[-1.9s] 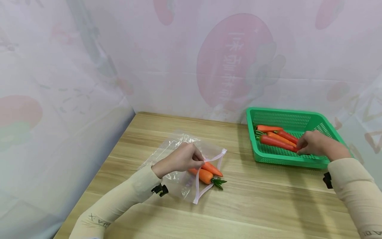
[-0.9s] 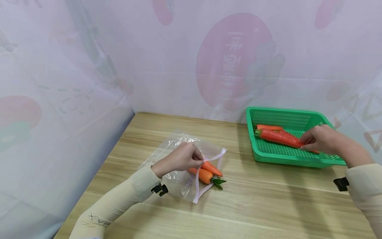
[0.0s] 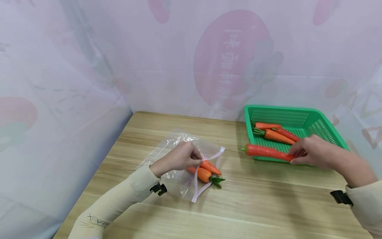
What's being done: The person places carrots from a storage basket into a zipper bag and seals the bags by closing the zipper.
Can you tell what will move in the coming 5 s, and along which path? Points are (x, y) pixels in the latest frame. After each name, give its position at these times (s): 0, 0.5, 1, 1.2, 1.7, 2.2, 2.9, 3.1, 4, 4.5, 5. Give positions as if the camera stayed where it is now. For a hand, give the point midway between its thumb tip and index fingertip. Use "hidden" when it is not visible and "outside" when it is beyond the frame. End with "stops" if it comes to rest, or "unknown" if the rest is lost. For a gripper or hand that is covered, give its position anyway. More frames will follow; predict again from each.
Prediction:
long red carrot with short stem: (269, 153) (258, 165) (240, 175) (233, 177) (218, 182) (211, 185) (200, 182) (197, 180) (194, 178) (196, 181) (196, 181)
right hand: (283, 162) (273, 174) (255, 182) (249, 183) (235, 186) (226, 190) (211, 188) (206, 187) (201, 186) (214, 179) (233, 170)

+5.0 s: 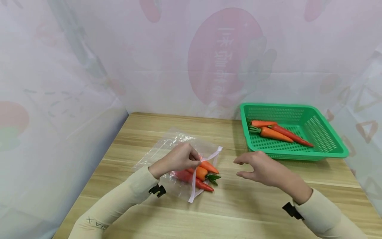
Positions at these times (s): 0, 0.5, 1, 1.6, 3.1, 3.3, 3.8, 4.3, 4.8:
right hand: (230, 169) (252, 160) (264, 149) (269, 143) (279, 140) (280, 140) (280, 143) (279, 145) (284, 145)

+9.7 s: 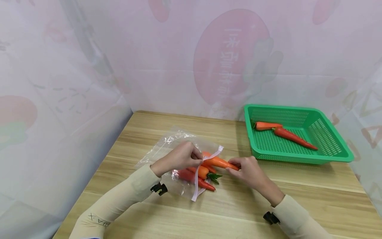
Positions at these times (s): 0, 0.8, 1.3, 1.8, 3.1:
orange carrot with green stalks: (217, 161) (208, 156) (201, 155) (200, 155) (203, 152)
right hand: (221, 167) (207, 161) (200, 163) (200, 162) (242, 150)

